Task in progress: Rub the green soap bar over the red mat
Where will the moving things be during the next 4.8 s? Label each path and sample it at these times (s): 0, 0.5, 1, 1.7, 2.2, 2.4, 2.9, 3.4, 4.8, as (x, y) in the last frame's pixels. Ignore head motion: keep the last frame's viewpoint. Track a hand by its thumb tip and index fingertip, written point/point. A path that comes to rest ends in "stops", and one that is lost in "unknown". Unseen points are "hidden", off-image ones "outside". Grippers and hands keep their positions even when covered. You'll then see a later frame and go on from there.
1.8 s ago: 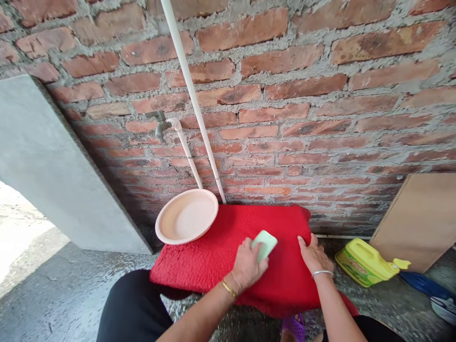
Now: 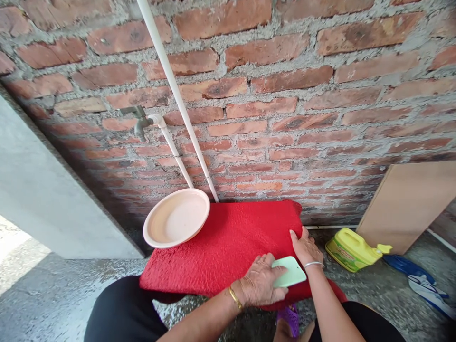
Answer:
light green soap bar: (287, 272) (261, 234) (238, 215) (246, 217) (231, 207) (257, 221) (237, 207) (245, 206) (272, 214)
left hand: (283, 284)/(281, 262) (263, 249)/(259, 235) (243, 223)/(240, 216) (250, 227)/(245, 219) (237, 212)/(233, 208) (259, 232)/(255, 222) (244, 214)/(239, 209) (250, 213)/(246, 208) (278, 223)/(272, 217)

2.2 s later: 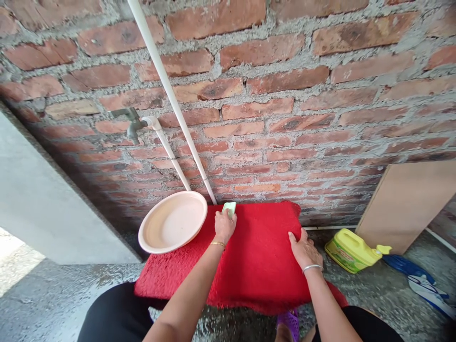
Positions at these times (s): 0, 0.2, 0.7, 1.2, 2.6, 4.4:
light green soap bar: (229, 210) (256, 224) (235, 210) (243, 209) (270, 216) (261, 247)
left hand: (235, 215)/(231, 211) (257, 235)/(253, 225) (242, 217)/(237, 211) (248, 215)/(244, 210) (277, 226)/(271, 219) (266, 266)/(260, 247)
right hand: (293, 231)/(304, 230) (293, 231)/(303, 230) (292, 231)/(304, 230) (292, 231)/(303, 230) (293, 232)/(304, 231) (303, 228)/(299, 229)

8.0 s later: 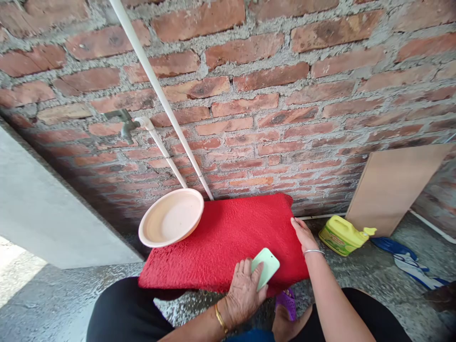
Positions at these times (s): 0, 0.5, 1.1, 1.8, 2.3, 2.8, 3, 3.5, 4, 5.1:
light green soap bar: (263, 269) (270, 271) (258, 221) (187, 253) (227, 263) (264, 269) (225, 232) (276, 264) (259, 220) (232, 291)
left hand: (263, 287)/(262, 266) (271, 293)/(269, 269) (264, 233)/(258, 222) (191, 261)/(190, 251) (225, 280)/(226, 260) (259, 284)/(257, 260) (229, 242)/(225, 232) (275, 281)/(271, 258) (263, 232)/(256, 220) (228, 311)/(231, 291)
right hand: (291, 217)/(292, 217) (291, 217)/(292, 218) (298, 215)/(291, 216) (296, 216)/(292, 217) (294, 217)/(293, 216) (292, 218)/(292, 218) (292, 218)/(292, 218) (292, 218)/(292, 218) (300, 216)/(292, 218) (232, 311)/(237, 292)

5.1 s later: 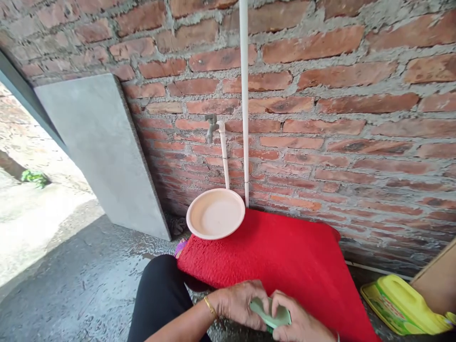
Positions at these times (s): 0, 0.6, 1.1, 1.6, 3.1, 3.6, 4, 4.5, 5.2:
light green soap bar: (271, 315) (235, 271) (315, 288) (343, 303) (259, 257) (272, 254) (277, 247) (256, 246) (279, 240)
left hand: (267, 337)/(269, 315) (225, 255)/(231, 247) (227, 256)/(231, 248) (226, 256)/(230, 248) (221, 254)/(228, 248) stops
right hand: (274, 339)/(275, 319) (237, 285)/(237, 267) (303, 295)/(309, 282) (337, 309)/(344, 299) (258, 271)/(259, 257) (270, 264)/(271, 254) (275, 257)/(277, 248) (257, 256)/(258, 246) (276, 248)/(280, 241)

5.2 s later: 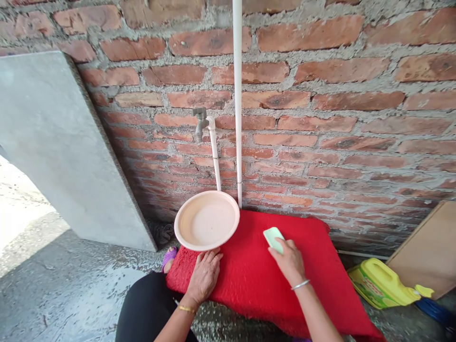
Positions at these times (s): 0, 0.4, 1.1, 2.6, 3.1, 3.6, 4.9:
light green soap bar: (275, 240) (277, 235) (283, 229) (340, 267) (335, 279) (348, 314) (274, 299)
right hand: (273, 249)/(276, 241) (276, 240)/(278, 234) (276, 234)/(280, 229) (337, 274)/(337, 265) (341, 295)/(333, 268) (368, 341)/(335, 293) (282, 317)/(271, 293)

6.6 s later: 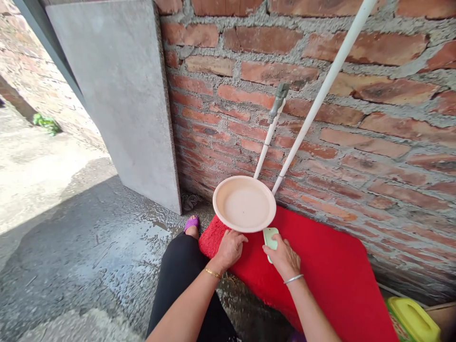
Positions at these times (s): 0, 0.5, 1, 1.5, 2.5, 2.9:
light green soap bar: (271, 241) (267, 240) (375, 299) (322, 284) (360, 300) (393, 313)
left hand: (239, 242)/(248, 243) (242, 244)/(251, 245) (256, 253)/(258, 240) (251, 250)/(255, 239) (247, 247)/(250, 238) (249, 247)/(253, 241)
right hand: (267, 244)/(273, 240) (263, 243)/(268, 237) (360, 288)/(369, 291) (321, 296)/(322, 285) (360, 312)/(360, 301) (383, 313)/(387, 309)

